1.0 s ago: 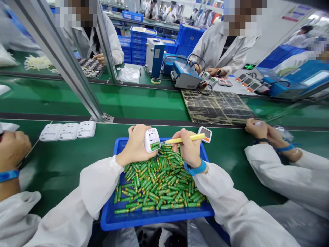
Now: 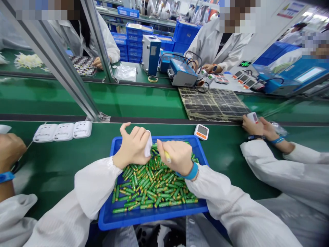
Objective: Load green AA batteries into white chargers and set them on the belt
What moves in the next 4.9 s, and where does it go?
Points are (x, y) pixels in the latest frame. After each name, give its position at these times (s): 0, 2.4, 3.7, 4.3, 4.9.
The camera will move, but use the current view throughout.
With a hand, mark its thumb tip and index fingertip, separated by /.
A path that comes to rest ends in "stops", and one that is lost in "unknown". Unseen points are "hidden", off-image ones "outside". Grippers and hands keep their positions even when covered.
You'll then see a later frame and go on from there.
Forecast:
yellow pry tool: (167, 156) hidden (172, 141) (177, 148) (175, 160)
white battery device: (148, 143) (101, 133) (97, 133) stops
white battery device: (202, 132) hidden (149, 139) (151, 142) (151, 143)
left hand: (150, 150)/(150, 137) (107, 132)/(104, 126) (157, 151)/(146, 129) (155, 151)/(150, 133) (153, 150)/(151, 134)

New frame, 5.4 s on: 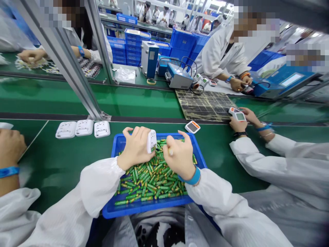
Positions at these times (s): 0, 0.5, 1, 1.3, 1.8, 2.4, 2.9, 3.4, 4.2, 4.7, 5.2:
yellow pry tool: (170, 151) (184, 143) (176, 139) (174, 140) (189, 122) (193, 121) hidden hidden (183, 130) (181, 126) (186, 143)
white battery device: (152, 141) (153, 141) (154, 135) (154, 137) (123, 126) (57, 128) stops
white battery device: (193, 127) (193, 127) (193, 127) (193, 127) (193, 127) (184, 130) (170, 136) (165, 138) (169, 141) (162, 138) (160, 138)
left hand: (153, 148)/(152, 134) (157, 150)/(150, 132) (156, 146)/(148, 129) (155, 144)/(150, 129) (123, 131)/(119, 119) (107, 126)/(107, 120) (170, 145)/(165, 118) (166, 148)/(163, 129) (168, 158)/(166, 131) (164, 151)/(162, 129) (160, 150)/(157, 133)
right hand: (165, 148)/(168, 152) (172, 139)/(179, 144) (169, 136)/(177, 140) (169, 136)/(177, 140) (182, 118)/(182, 122) (186, 124)/(192, 120) (171, 123)/(159, 126) (164, 126)/(158, 132) (168, 128)/(164, 136) (186, 116)/(173, 124) (166, 141)/(175, 144)

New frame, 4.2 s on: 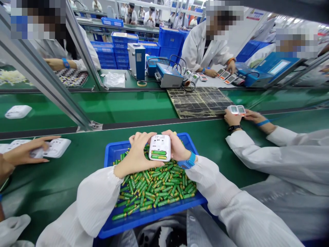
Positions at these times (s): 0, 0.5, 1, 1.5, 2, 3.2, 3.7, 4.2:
yellow pry tool: (175, 133) (172, 129) (178, 147) (164, 167) (186, 142) (169, 137) (172, 134) (168, 129)
white battery device: (160, 148) (153, 146) (151, 146) (150, 148) (149, 145) (108, 127) hidden hidden
white battery device: hidden hidden (196, 128) (196, 128) (196, 128) (196, 128) (196, 128) (176, 126)
left hand: (163, 164)/(157, 135) (158, 157)/(152, 135) (154, 156)/(148, 138) (148, 154)/(150, 146) (153, 155)/(145, 138) (109, 129)/(106, 123) unknown
right hand: (160, 132)/(156, 141) (176, 118)/(164, 127) (158, 148)/(168, 149) (158, 154)/(162, 161) (168, 143)/(178, 146) (163, 135)/(171, 138) (161, 130)/(165, 134) (165, 129)/(167, 128)

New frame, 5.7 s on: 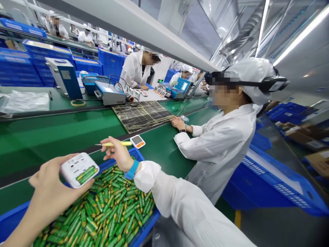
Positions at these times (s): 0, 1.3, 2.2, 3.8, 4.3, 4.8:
yellow pry tool: (114, 144) (108, 178) (121, 154) (111, 154) (123, 142) (128, 145)
white battery device: (80, 169) (65, 184) (63, 183) outside outside outside
white battery device: (137, 141) (137, 141) (137, 141) (137, 141) (137, 141) (129, 142)
left hand: (90, 174)/(79, 158) (87, 186)/(77, 173) (84, 189)/(72, 167) outside unknown
right hand: (106, 138)/(100, 145) (87, 182)/(94, 183) (103, 162)/(112, 160) (102, 156)/(112, 155) (113, 139)/(115, 142) (128, 149)/(130, 142)

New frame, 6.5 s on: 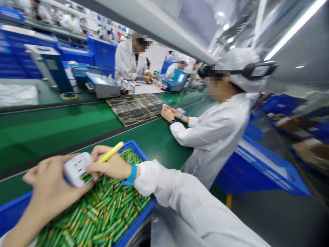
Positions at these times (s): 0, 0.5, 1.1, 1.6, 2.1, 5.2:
yellow pry tool: (107, 156) (110, 158) (97, 191) (118, 154) (119, 153) (116, 134)
white battery device: (80, 169) (88, 171) (86, 176) (84, 171) (83, 171) outside
left hand: (93, 175)/(80, 158) (91, 186)/(79, 164) (86, 186)/(77, 171) (86, 184)/(68, 166) (85, 184)/(67, 164) unknown
right hand: (79, 175)/(95, 163) (86, 171)/(98, 168) (93, 178)/(95, 181) (97, 165)/(108, 162) (96, 163)/(107, 160) (100, 138)/(103, 141)

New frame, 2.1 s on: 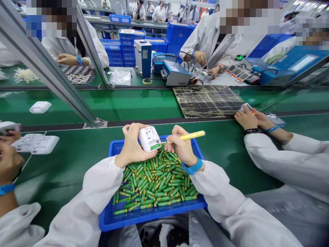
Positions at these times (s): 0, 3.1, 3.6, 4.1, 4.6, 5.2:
yellow pry tool: (186, 137) (187, 119) (183, 133) (179, 133) (179, 132) (182, 134)
white battery device: (150, 139) (66, 141) stops
white battery device: hidden (168, 125) (162, 136) (159, 133) (158, 133) (156, 138)
left hand: (154, 149)/(148, 129) outside (168, 153)/(159, 122) (166, 152)/(159, 126) (166, 150)/(157, 126) (156, 149)/(157, 129)
right hand: (166, 137)/(174, 139) (172, 118)/(172, 121) (169, 127)/(160, 126) (168, 132)/(172, 131) (167, 129)/(170, 131) (176, 125)/(167, 136)

